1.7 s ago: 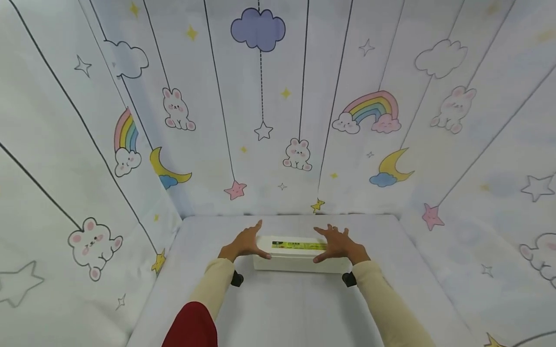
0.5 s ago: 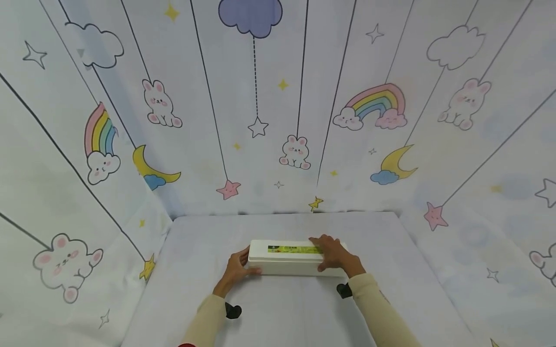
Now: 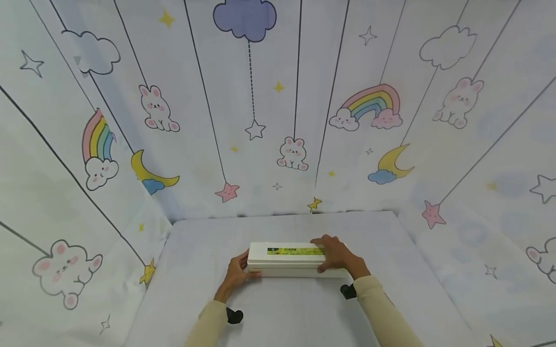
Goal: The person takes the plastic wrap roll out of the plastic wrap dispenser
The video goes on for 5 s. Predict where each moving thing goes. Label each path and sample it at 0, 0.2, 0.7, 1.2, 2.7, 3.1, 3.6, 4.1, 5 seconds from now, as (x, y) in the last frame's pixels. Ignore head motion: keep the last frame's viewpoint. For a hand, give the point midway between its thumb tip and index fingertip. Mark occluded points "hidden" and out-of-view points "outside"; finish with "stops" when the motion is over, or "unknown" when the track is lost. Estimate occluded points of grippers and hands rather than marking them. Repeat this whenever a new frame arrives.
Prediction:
white dispenser lid with green label: (296, 254) (296, 253) (296, 253) (301, 245) (337, 236) (344, 237) (348, 238) (355, 240) (367, 246)
right hand: (316, 258) (316, 257) (316, 256) (320, 248) (351, 249) (356, 250) (361, 252) (367, 254) (380, 261)

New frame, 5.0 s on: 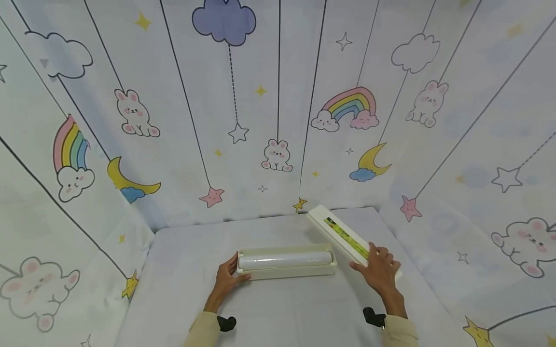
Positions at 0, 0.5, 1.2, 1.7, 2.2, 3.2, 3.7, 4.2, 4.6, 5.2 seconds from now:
white dispenser lid with green label: (351, 242) (358, 246) (363, 249) (365, 251) (366, 253) (368, 261) (370, 265) (369, 268) stops
right hand: (364, 255) (370, 260) (375, 264) (376, 267) (377, 269) (380, 276) (381, 279) (380, 281) stops

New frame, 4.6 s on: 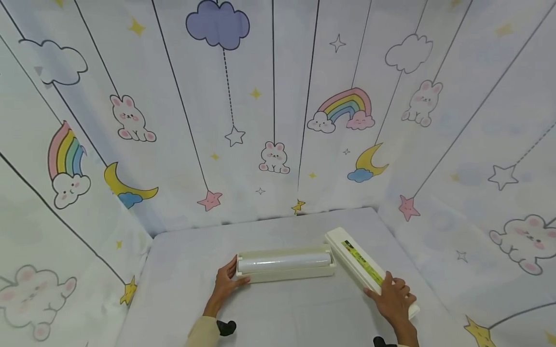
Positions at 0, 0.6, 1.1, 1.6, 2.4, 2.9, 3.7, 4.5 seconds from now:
right hand: (380, 282) (380, 286) (379, 286) (379, 287) (377, 290) (377, 292) stops

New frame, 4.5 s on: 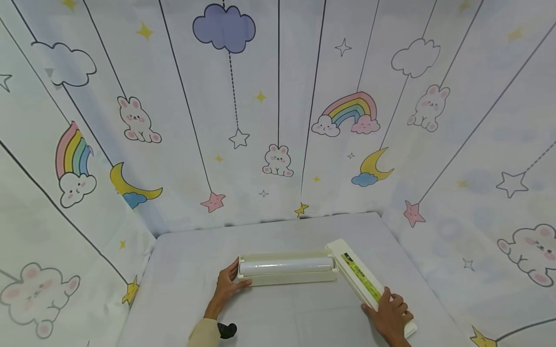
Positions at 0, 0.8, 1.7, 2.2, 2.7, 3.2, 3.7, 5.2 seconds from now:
white dispenser lid with green label: (368, 284) (367, 285) (355, 280) stops
right hand: (378, 301) (378, 301) (367, 260) (346, 247) (330, 251) (319, 263) stops

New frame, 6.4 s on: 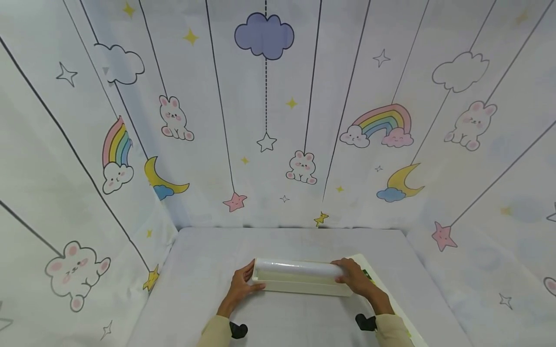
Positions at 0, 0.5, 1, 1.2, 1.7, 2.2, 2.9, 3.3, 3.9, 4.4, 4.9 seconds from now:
plastic wrap roll: (303, 269) (305, 268) (307, 268) (307, 267) (307, 264) (307, 260) (306, 256) stops
right hand: (334, 272) (337, 274) (338, 275) (338, 275) (337, 269) (339, 266) (337, 262) (337, 262) stops

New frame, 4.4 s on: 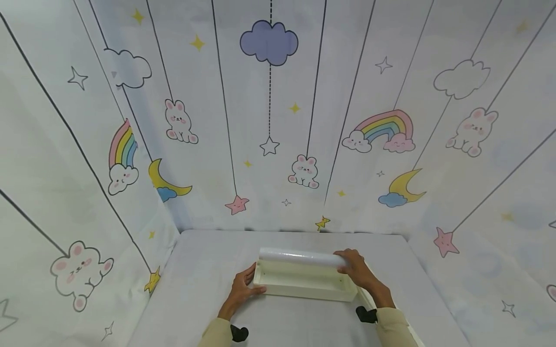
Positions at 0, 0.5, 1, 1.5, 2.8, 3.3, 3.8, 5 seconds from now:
right hand: (338, 263) (336, 262) (334, 260) (333, 258) (330, 253) stops

